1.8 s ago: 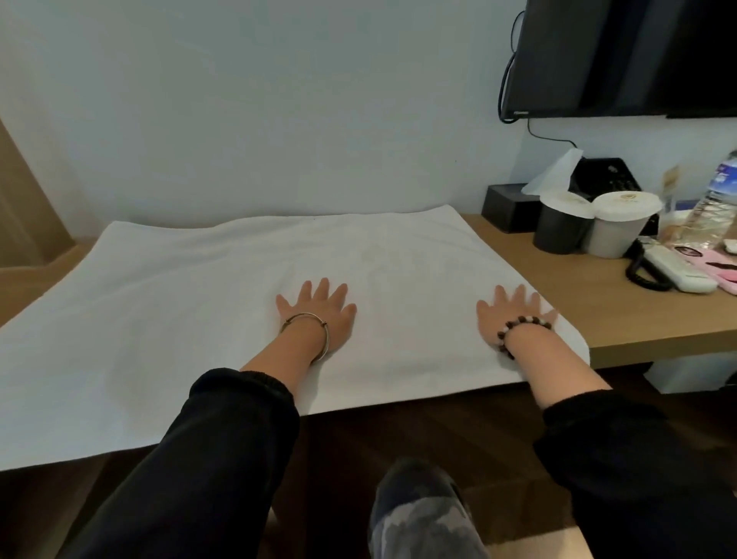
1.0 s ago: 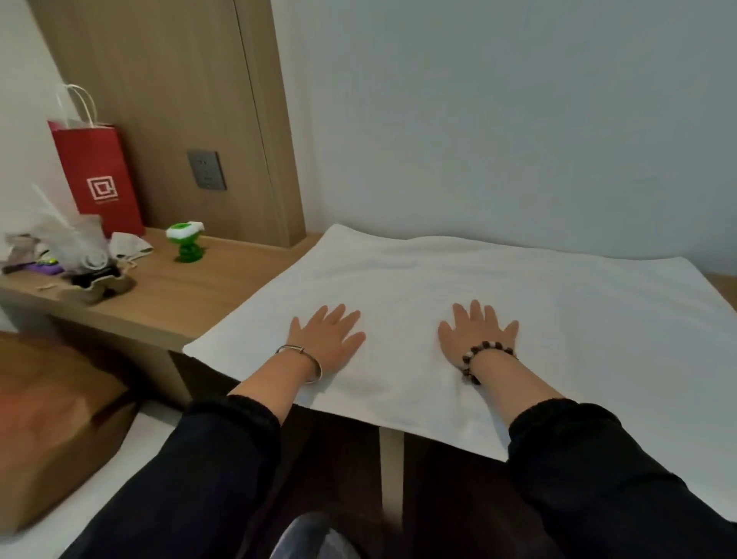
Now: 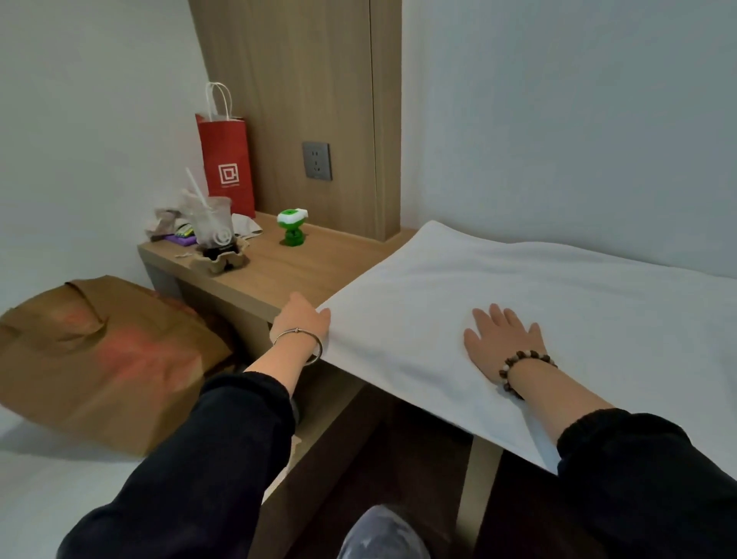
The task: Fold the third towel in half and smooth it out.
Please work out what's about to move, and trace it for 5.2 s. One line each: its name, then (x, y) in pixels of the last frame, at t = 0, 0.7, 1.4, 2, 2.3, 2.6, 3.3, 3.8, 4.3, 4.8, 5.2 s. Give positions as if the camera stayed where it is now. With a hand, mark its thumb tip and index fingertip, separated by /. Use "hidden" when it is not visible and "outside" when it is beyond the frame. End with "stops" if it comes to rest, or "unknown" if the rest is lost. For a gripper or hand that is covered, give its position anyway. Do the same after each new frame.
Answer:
white towel: (576, 346) (683, 390) (599, 414) (599, 390) (599, 391) (598, 402) (599, 411) (581, 405) (591, 397) (587, 396) (594, 397)
left hand: (323, 310)/(307, 316) (670, 427)/(627, 380) (519, 338)/(518, 324) (555, 342)/(541, 333) (554, 336)/(535, 343) (552, 326)/(531, 336) (584, 331)/(557, 309) (578, 331)/(551, 293) (586, 332)/(571, 283) (578, 327)/(561, 290) (568, 320)/(556, 295)
right hand: (470, 328)/(476, 306) (696, 312)/(680, 310) (654, 352)/(659, 369) (657, 291)/(644, 305) (730, 283)/outside outside outside outside/(734, 310) outside outside (650, 343)/(668, 315)

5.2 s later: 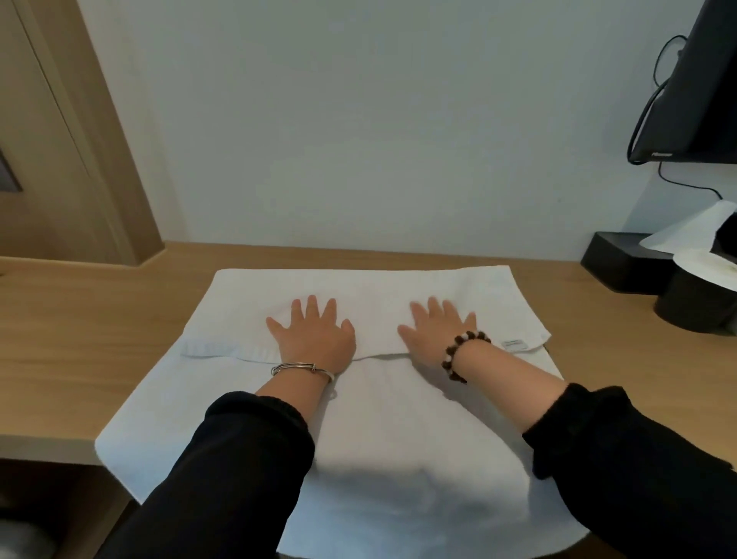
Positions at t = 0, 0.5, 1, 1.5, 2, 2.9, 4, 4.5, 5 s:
white towel: (374, 386) (371, 385) (383, 370) (386, 346) (384, 353) (385, 360) (389, 335) (396, 341) (319, 350)
left hand: (340, 319)/(330, 295) (289, 337)/(278, 306) (318, 329)/(317, 304) (320, 281)/(323, 276) (276, 262)/(301, 238) (284, 345)/(295, 306) (263, 273)/(306, 264) (282, 365)/(301, 348) (365, 342)/(370, 326)
right hand: (404, 323)/(415, 293) (396, 335)/(409, 308) (404, 328)/(412, 296) (406, 285)/(413, 266) (454, 246)/(447, 243) (452, 342)/(438, 314) (523, 266)/(500, 249) (467, 377)/(438, 350) (478, 316)/(454, 308)

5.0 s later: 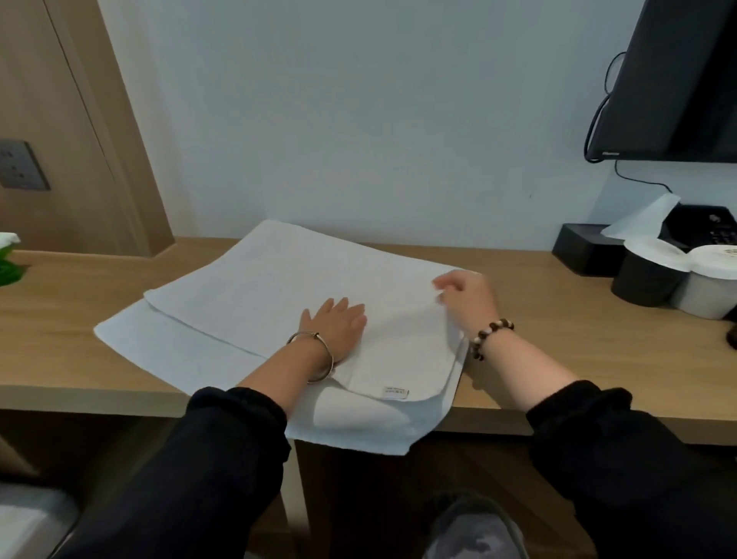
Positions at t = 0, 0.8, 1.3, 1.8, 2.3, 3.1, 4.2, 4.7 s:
white towel: (317, 323) (318, 324) (334, 321) (356, 315) (361, 308) (362, 304) (367, 295) (369, 295)
left hand: (357, 316)/(361, 304) (380, 328)/(376, 303) (387, 308)/(381, 287) (324, 315)/(322, 292) (336, 313)/(322, 293) (286, 326)/(289, 327) (291, 347)/(306, 321) (254, 359)/(265, 344)
right hand: (452, 290)/(432, 285) (475, 271)/(480, 282) (467, 282)/(480, 295) (422, 321)/(435, 301) (386, 317)/(390, 300) (413, 334)/(399, 309) (455, 332)/(418, 305) (348, 350)/(341, 344)

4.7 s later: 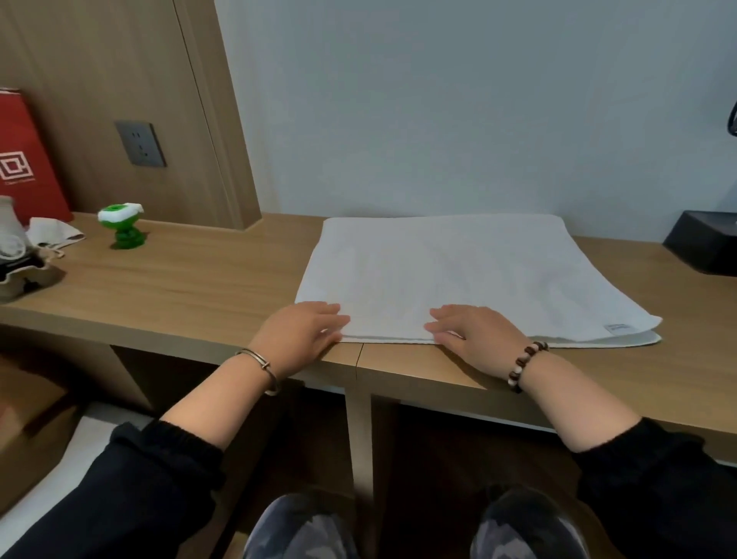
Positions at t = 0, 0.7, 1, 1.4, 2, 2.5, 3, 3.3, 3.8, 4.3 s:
white towel: (455, 277) (454, 278) (455, 277) (454, 278) (456, 278) (453, 278) (449, 278) (447, 277) (448, 279) (425, 277)
left hand: (339, 329)/(349, 316) (303, 338)/(309, 341) (312, 333)/(315, 331) (294, 338)/(297, 342) (307, 331)/(307, 330) (291, 335)/(290, 340) (432, 325)/(432, 318) (438, 335)/(440, 316) (427, 335)/(427, 343) (393, 309)/(377, 325)
right hand: (431, 330)/(421, 323) (409, 326)/(425, 326) (414, 315)/(419, 329) (414, 331)/(416, 342) (415, 328)/(416, 337) (420, 341)/(422, 350) (474, 341)/(462, 334) (498, 333)/(496, 341) (497, 341)/(502, 346) (454, 347)/(444, 335)

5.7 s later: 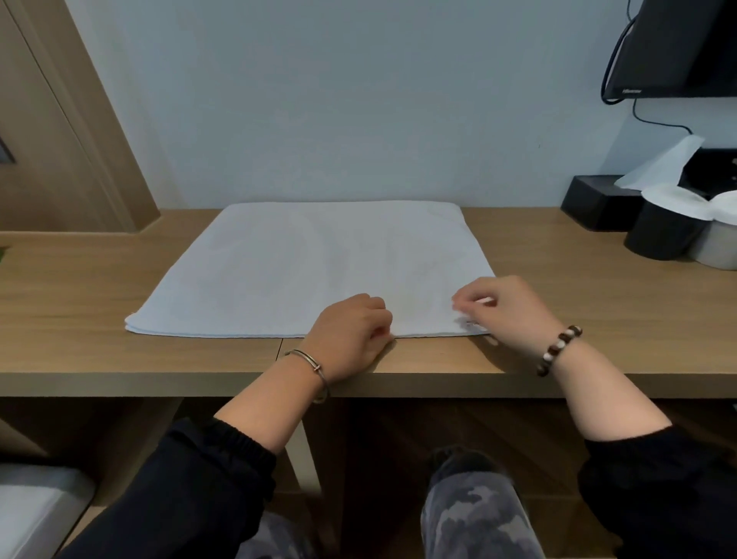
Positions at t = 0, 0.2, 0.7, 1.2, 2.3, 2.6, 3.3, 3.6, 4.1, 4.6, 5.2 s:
white towel: (332, 265) (333, 266) (332, 266) (338, 267) (337, 291) (344, 295) (348, 294) (368, 304) (373, 307) (382, 306) (385, 307)
left hand: (394, 330)/(379, 336) (396, 330)/(388, 332) (394, 324)/(391, 330) (381, 313)/(381, 284) (364, 298)/(357, 272) (365, 298)/(358, 272) (346, 288)/(349, 281) (405, 286)/(404, 280) (282, 278)/(274, 258) (291, 273)/(294, 251) (263, 244)/(262, 229)
right hand: (457, 298)/(452, 306) (498, 292)/(512, 314) (495, 299)/(488, 286) (418, 299)/(414, 280) (484, 258)/(492, 245) (425, 271)/(429, 252) (416, 297)/(424, 270) (452, 279)/(451, 249) (412, 269)/(420, 250) (358, 241)/(360, 228) (369, 240)/(374, 230)

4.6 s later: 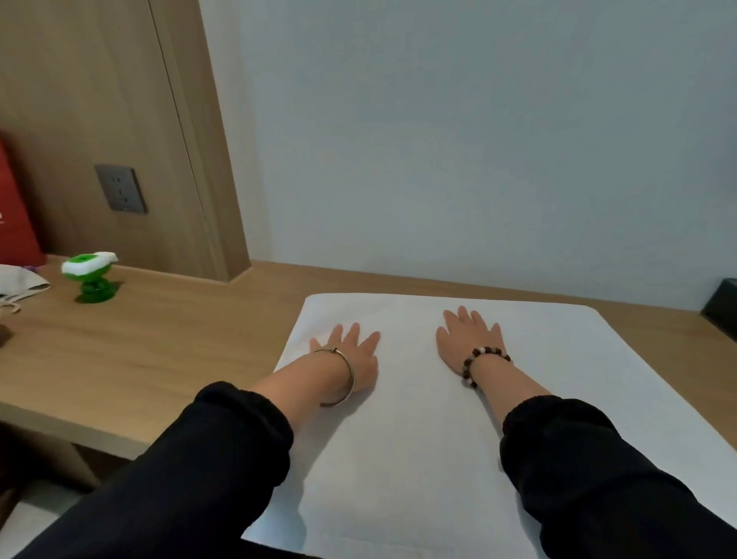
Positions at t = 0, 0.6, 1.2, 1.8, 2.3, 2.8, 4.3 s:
white towel: (466, 409) (468, 408) (467, 408) (462, 417) (473, 418) (482, 420) (469, 436)
left hand: (367, 353)/(373, 327) (342, 313)/(343, 295) (389, 381)/(390, 348) (325, 394)/(321, 359) (315, 400)/(326, 361) (396, 397)/(397, 383) (411, 323)/(402, 303)
right hand: (445, 327)/(447, 310) (457, 327)/(461, 313) (455, 328)/(459, 312) (377, 380)/(370, 352) (393, 400)/(381, 368) (475, 427)/(492, 404) (517, 336)/(523, 318)

